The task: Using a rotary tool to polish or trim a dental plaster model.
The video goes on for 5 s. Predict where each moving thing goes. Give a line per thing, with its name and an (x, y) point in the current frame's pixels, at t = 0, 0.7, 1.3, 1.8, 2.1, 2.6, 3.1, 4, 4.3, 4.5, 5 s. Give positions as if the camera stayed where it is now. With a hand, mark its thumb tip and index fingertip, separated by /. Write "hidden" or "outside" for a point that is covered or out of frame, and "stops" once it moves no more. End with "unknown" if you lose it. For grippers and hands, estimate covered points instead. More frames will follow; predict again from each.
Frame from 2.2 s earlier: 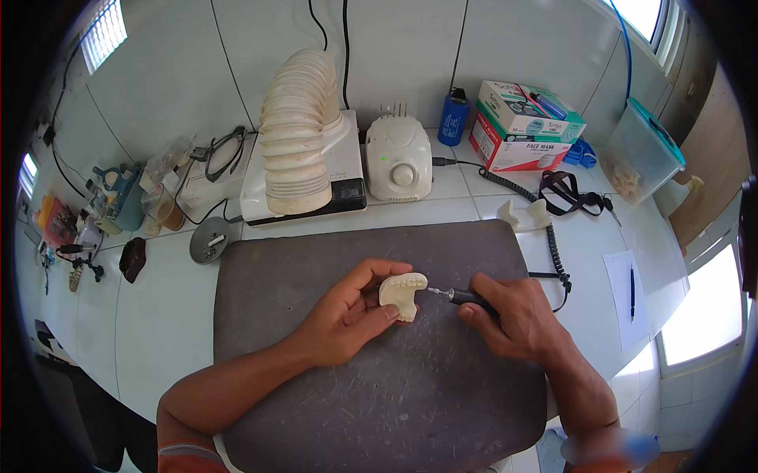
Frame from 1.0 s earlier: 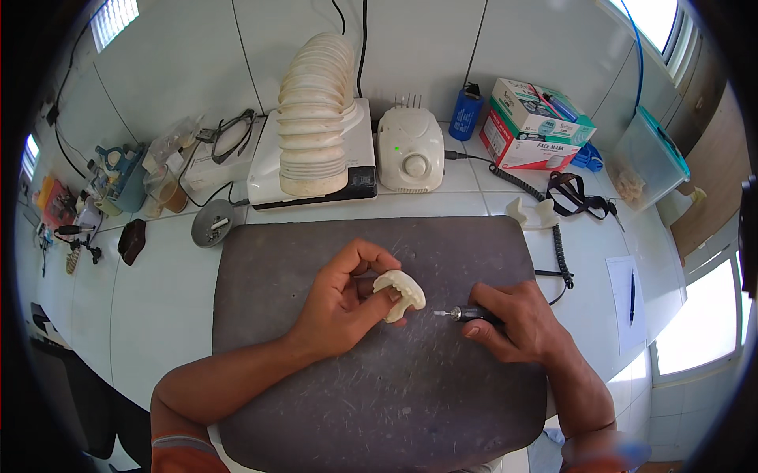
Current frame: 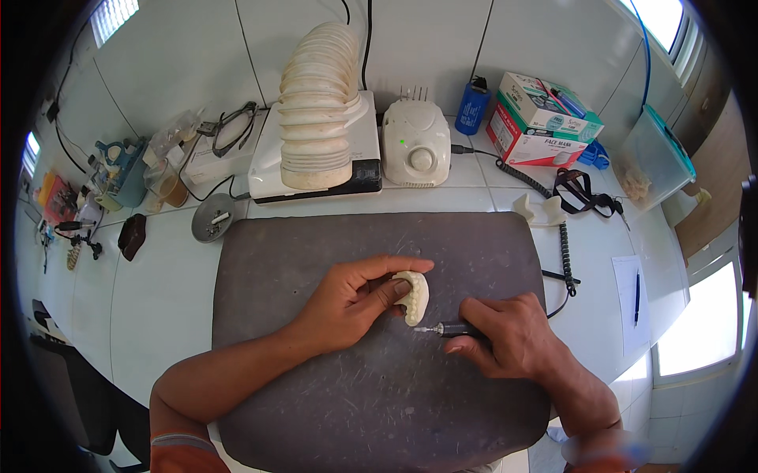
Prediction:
black rotary tool handpiece: (456, 330) (458, 326) (460, 320) (456, 325) (456, 324) (461, 318) (463, 312) (458, 322) stops
right hand: (441, 349)/(477, 327) (441, 345)/(479, 326) (443, 341)/(481, 325) (443, 343)/(479, 325) (442, 342)/(479, 325) (444, 339)/(481, 324) (447, 329)/(483, 321) (443, 340)/(480, 326) stops

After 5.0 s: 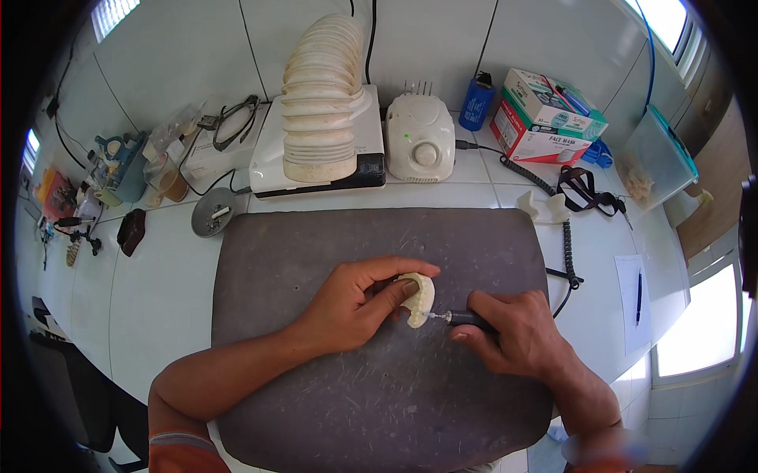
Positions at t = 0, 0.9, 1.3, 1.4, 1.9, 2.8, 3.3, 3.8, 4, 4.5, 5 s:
left hand: (412, 286)/(436, 272) (411, 288)/(437, 274) (411, 291)/(438, 278) (411, 292)/(438, 280) (410, 294)/(438, 284) (410, 289)/(435, 280) (410, 294)/(436, 282) stops
right hand: (447, 337)/(485, 323) (448, 334)/(486, 323) (451, 328)/(487, 319) (452, 328)/(487, 319) (451, 329)/(488, 321) (457, 321)/(488, 317) (456, 324)/(488, 319) (453, 326)/(487, 319) (451, 330)/(486, 321) stops

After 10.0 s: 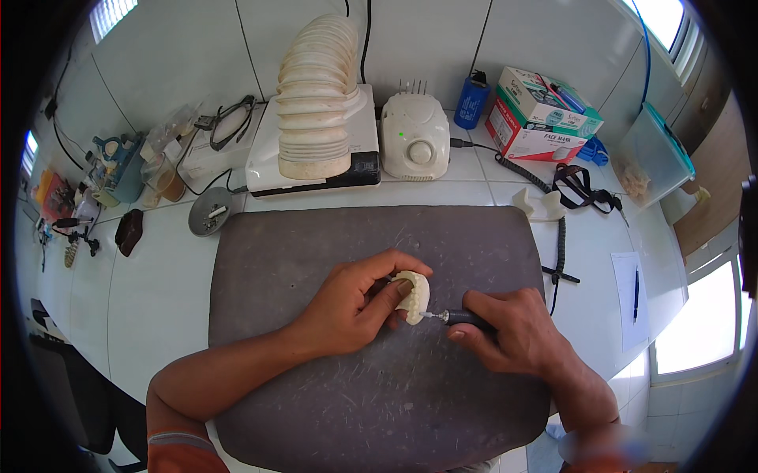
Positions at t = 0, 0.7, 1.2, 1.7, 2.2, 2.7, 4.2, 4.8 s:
cream plaster dental model: (415, 296) (415, 297) (415, 301) (416, 303) (414, 307) (414, 314) (412, 318) (419, 319)
left hand: (406, 288)/(427, 277) (404, 288)/(426, 279) (408, 292)/(429, 281) (407, 292)/(430, 284) (409, 296)/(428, 288) (406, 301)/(430, 297) (401, 302)/(428, 301) (405, 305)/(437, 299)

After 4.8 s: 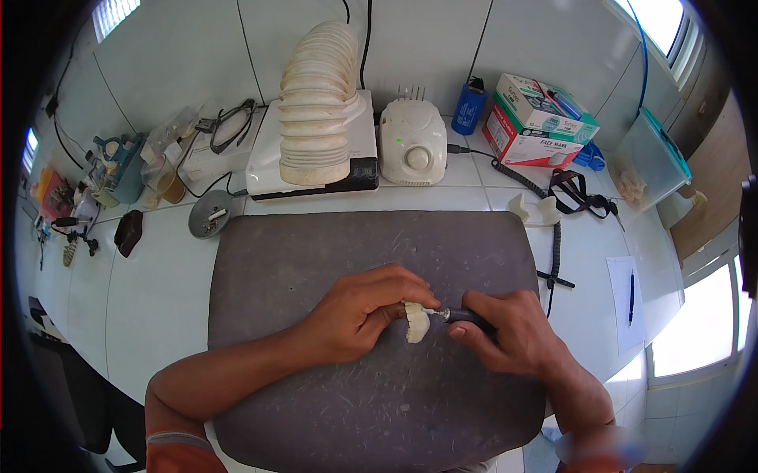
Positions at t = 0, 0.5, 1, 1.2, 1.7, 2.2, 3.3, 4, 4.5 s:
cream plaster dental model: (416, 322) (390, 278) (410, 303) stops
black rotary tool handpiece: (462, 317) (479, 297) (469, 303) (464, 305) (459, 307) (460, 306) (460, 306) (457, 311) (464, 305)
left hand: (402, 308)/(433, 303) (382, 269)/(411, 250) (414, 331)/(436, 275) (413, 325)/(430, 270) stops
right hand: (446, 330)/(479, 325) (462, 308)/(484, 310) (454, 315)/(480, 314) (451, 318)/(481, 316) stops

